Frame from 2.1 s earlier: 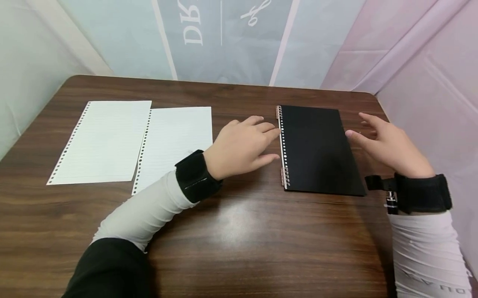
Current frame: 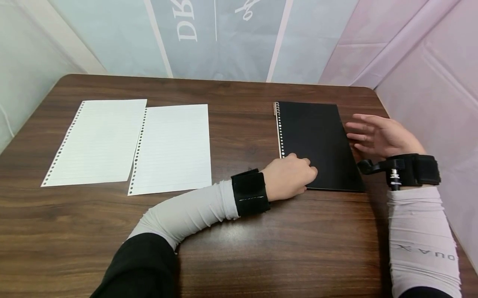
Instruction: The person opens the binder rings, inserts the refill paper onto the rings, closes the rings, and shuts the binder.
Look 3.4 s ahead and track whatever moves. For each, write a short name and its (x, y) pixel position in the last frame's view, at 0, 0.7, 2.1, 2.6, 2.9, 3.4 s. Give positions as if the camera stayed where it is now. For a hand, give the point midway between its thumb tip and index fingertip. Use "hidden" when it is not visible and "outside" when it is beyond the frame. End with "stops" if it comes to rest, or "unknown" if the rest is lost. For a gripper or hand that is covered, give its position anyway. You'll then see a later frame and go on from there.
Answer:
black ring binder: (314, 146) (317, 143) (332, 143) (338, 140) (336, 140) (323, 142)
left hand: (310, 186) (307, 185) (315, 185) (327, 182) (323, 180) (308, 180)
right hand: (364, 115) (365, 131) (385, 134) unknown

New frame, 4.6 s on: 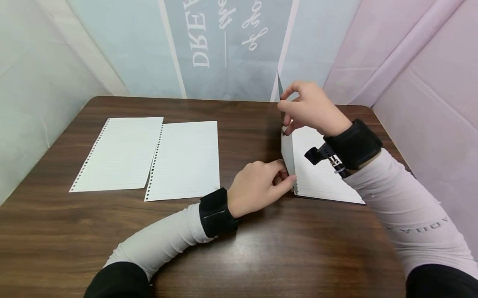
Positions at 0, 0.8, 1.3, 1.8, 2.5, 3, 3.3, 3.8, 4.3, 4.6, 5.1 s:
left hand: (293, 182) (274, 175) (271, 175) (264, 179) (248, 175) (235, 173) (233, 176) (234, 189) (235, 204) stops
right hand: (285, 101) (287, 101) (318, 101) (337, 112) (348, 131) (341, 141) (336, 148) unknown

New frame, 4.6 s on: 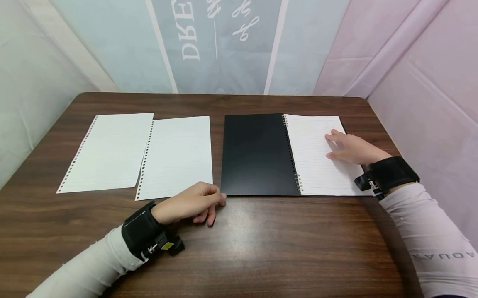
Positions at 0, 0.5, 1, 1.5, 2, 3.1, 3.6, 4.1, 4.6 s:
left hand: (227, 205) (227, 204) (264, 178) (287, 171) (302, 167) (295, 174) (293, 174) (294, 173) (293, 178)
right hand: (332, 145) (332, 145) (328, 136) (321, 134) (316, 145) (304, 176) (303, 176) (304, 176) (310, 177)

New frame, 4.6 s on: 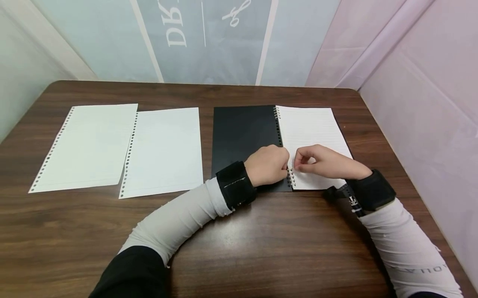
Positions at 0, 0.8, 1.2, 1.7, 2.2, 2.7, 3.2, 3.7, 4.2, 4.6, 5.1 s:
left hand: (286, 172) (288, 185) (289, 185) (290, 185) (292, 186) (289, 188) (289, 189) (285, 176) (275, 149) (275, 134) (273, 113)
right hand: (303, 171) (302, 186) (302, 186) (303, 173) (300, 171) (301, 171) (301, 171) (304, 161) (298, 141) (297, 130) (290, 113)

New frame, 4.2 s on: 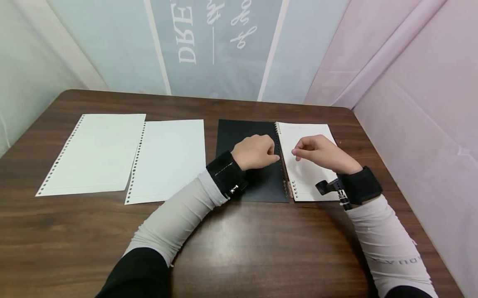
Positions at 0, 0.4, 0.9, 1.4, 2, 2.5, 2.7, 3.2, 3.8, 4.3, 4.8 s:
left hand: (277, 160) (277, 146) (274, 127) (278, 116) (278, 118) (277, 122) (278, 121) (278, 122) (279, 122) (278, 124) (280, 130)
right hand: (298, 154) (297, 143) (291, 128) (290, 114) (283, 117) (283, 122) (283, 121) (283, 123) (283, 122) (284, 122) (287, 131)

